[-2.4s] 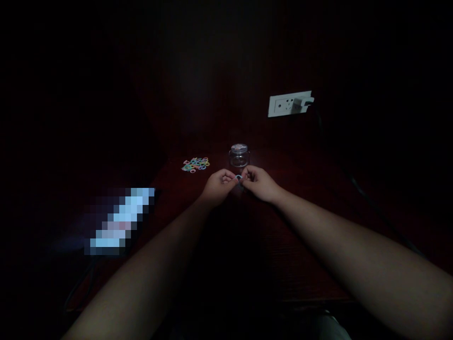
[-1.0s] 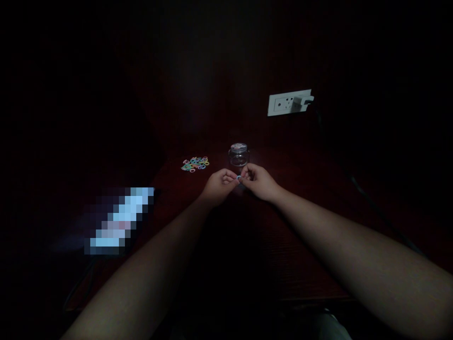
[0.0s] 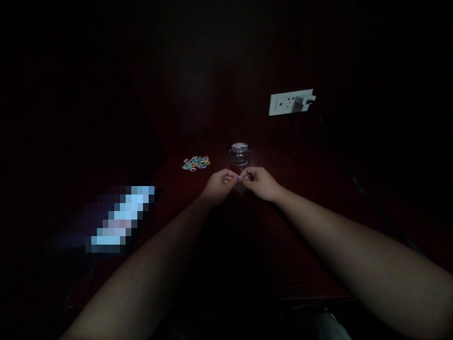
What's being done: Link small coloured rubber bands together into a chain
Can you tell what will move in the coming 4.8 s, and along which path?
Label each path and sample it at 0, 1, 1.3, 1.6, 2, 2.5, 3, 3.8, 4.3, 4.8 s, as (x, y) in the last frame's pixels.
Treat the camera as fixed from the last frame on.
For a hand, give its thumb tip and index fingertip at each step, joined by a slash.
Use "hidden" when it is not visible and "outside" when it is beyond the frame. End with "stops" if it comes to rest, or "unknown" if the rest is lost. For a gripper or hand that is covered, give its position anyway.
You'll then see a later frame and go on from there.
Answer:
small light blue linked rubber bands: (239, 178) (235, 176) (233, 176) (234, 176) (231, 176) (237, 176) (235, 174) (239, 175) stops
left hand: (239, 180)/(239, 180) (232, 176)/(232, 174) (229, 174)/(228, 173) (232, 175)/(231, 173) (225, 171)/(225, 170) (236, 176)/(233, 174) (237, 175)/(234, 173) (240, 177)/(237, 175) stops

